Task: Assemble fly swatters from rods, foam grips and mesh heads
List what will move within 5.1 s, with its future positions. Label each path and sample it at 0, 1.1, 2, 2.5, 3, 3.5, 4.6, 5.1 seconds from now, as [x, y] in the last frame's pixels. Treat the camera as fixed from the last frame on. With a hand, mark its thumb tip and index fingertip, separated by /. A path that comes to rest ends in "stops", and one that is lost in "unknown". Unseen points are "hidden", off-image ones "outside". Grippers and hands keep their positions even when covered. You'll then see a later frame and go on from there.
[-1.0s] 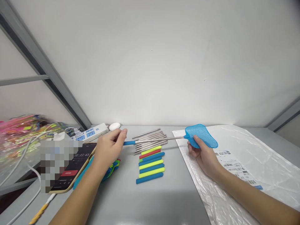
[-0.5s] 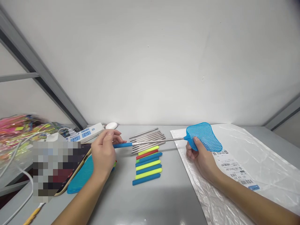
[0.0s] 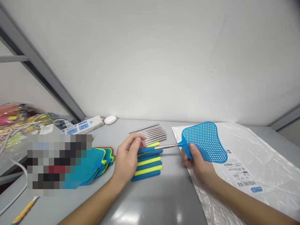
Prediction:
assembled blue fly swatter: [174, 146] [173, 145] [177, 151] [194, 161] [194, 164] [198, 167] [198, 166] [192, 162]
left hand: [138, 138]/[145, 141] [155, 154]/[153, 151] [164, 166]/[163, 165] [210, 190]/[208, 189] [211, 191]/[202, 190] [215, 198]/[203, 190] [222, 205]/[206, 190] [179, 189]/[174, 184]
right hand: [189, 145]/[185, 161] [189, 140]/[186, 156] [189, 140]/[192, 148] [190, 135]/[191, 133] [189, 137]/[188, 129] [182, 150]/[176, 138] [183, 150]/[178, 137] [184, 150]/[179, 138]

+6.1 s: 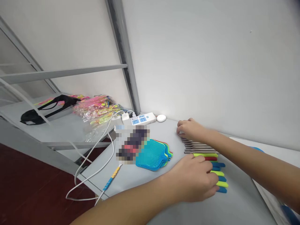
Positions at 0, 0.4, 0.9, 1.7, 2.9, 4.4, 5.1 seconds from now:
metal rod: hidden hidden hidden [285, 193] [274, 185] [264, 186] outside
blue foam grip: [217, 189] [217, 189] [212, 187] [230, 209] [239, 224] [244, 204] [274, 202]
left hand: [220, 189]/[209, 182] [219, 196]/[211, 188] [212, 191]/[204, 181] [226, 215]/[221, 209] outside [235, 207]/[240, 205] [297, 211]/[286, 214]
right hand: [181, 134]/[179, 135] [182, 132]/[181, 132] [207, 125]/[196, 126] [233, 174]/[224, 167] [234, 180]/[228, 178] [247, 173]/[259, 185] outside

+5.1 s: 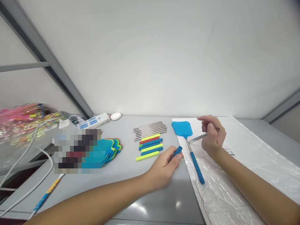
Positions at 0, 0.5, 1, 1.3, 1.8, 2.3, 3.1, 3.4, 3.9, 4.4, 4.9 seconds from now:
metal rod: [203, 136] [193, 138] [192, 139] [192, 138] [193, 139] [191, 139] [192, 141] [188, 142] [186, 144] [200, 141] [192, 143]
blue foam grip: [173, 156] [174, 157] [174, 156] [173, 156] [174, 156] [173, 156] [174, 155] [174, 155] [173, 156] [187, 149] [185, 149]
left hand: [182, 156]/[183, 160] [181, 157]/[183, 160] [180, 157]/[183, 155] [179, 155]/[183, 154] [178, 155]/[183, 154] [178, 156]/[182, 156] [178, 155]/[184, 155] [178, 154]/[183, 154] [179, 156]/[184, 158] [179, 166]/[184, 154] [178, 160]/[180, 151]
right hand: [210, 124]/[199, 121] [203, 116]/[201, 124] [200, 119]/[201, 126] [200, 119]/[201, 127] [204, 117]/[205, 126] [203, 117]/[203, 127] [205, 118]/[204, 128] [198, 121]/[196, 132] [191, 125]/[188, 139] [208, 123]/[205, 138] [190, 131]/[189, 144]

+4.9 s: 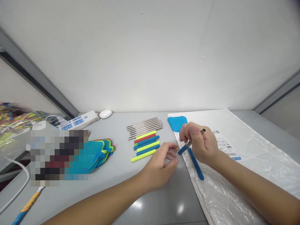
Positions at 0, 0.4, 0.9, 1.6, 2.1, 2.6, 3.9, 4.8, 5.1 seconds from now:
metal rod: [192, 141] [192, 138] [192, 138] [192, 140] [194, 135] [191, 133] [190, 140] [180, 158] [170, 163]
blue foam grip: [185, 148] [185, 146] [184, 145] [184, 148] [186, 146] [182, 146] [183, 155] [170, 167] [161, 181]
left hand: [176, 158]/[178, 148] [178, 157]/[179, 150] [177, 157]/[179, 150] [177, 158]/[179, 151] [180, 157]/[177, 161] [178, 158]/[168, 167] [179, 172]/[173, 175] [182, 171]/[176, 171] [174, 172]/[172, 182]
right hand: [190, 127]/[189, 142] [190, 124]/[191, 141] [190, 127]/[184, 143] [190, 126]/[188, 143] [204, 112]/[199, 127] [201, 114]/[194, 128] [191, 121]/[192, 132] [185, 142]/[180, 154] unknown

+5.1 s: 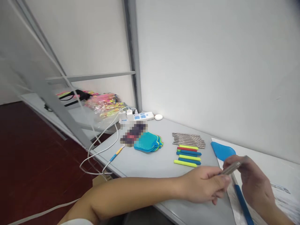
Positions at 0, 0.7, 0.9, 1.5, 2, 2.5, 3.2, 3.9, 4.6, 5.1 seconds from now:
metal rod: [226, 173] [131, 154] [132, 152] [194, 145] [215, 162] [215, 165] [215, 164] [214, 165] [215, 165] [216, 166]
blue foam grip: [213, 181] [133, 170] [133, 169] [188, 163] [202, 170] [200, 170] stops
blue mesh swatter head: [146, 142] [146, 144] [148, 145] [242, 134] [242, 153] [248, 157] stops
left hand: [231, 179]/[222, 189] [131, 151]/[136, 161] [132, 151]/[136, 159] [196, 143]/[199, 154] [215, 162]/[222, 172] [215, 165]/[220, 176] [215, 167]/[220, 176] [215, 168]/[219, 175] [216, 168]/[219, 176] [216, 167]/[221, 178]

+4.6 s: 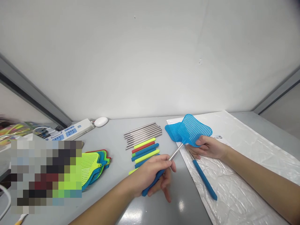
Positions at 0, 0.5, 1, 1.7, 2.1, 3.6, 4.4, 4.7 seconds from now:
metal rod: [171, 159] [171, 160] [172, 158] [172, 159] [177, 165] [180, 163] [179, 166] [176, 175]
blue foam grip: [154, 181] [155, 181] [155, 180] [154, 182] [159, 190] [160, 187] [157, 194] [149, 215]
blue mesh swatter head: [195, 131] [195, 131] [193, 130] [197, 132] [202, 136] [213, 125] [209, 130] [206, 133]
left hand: [172, 162]/[176, 171] [172, 162]/[178, 173] [172, 160]/[178, 171] [172, 163]/[176, 175] [177, 166]/[182, 184] [175, 166]/[175, 182] [178, 173]/[185, 178] [180, 165]/[188, 181]
right hand: [196, 143]/[209, 147] [196, 145]/[209, 149] [192, 130]/[197, 142] [186, 142]/[194, 154] [186, 146]/[190, 160] [201, 130]/[204, 149] [195, 134]/[200, 153] [191, 143]/[198, 162]

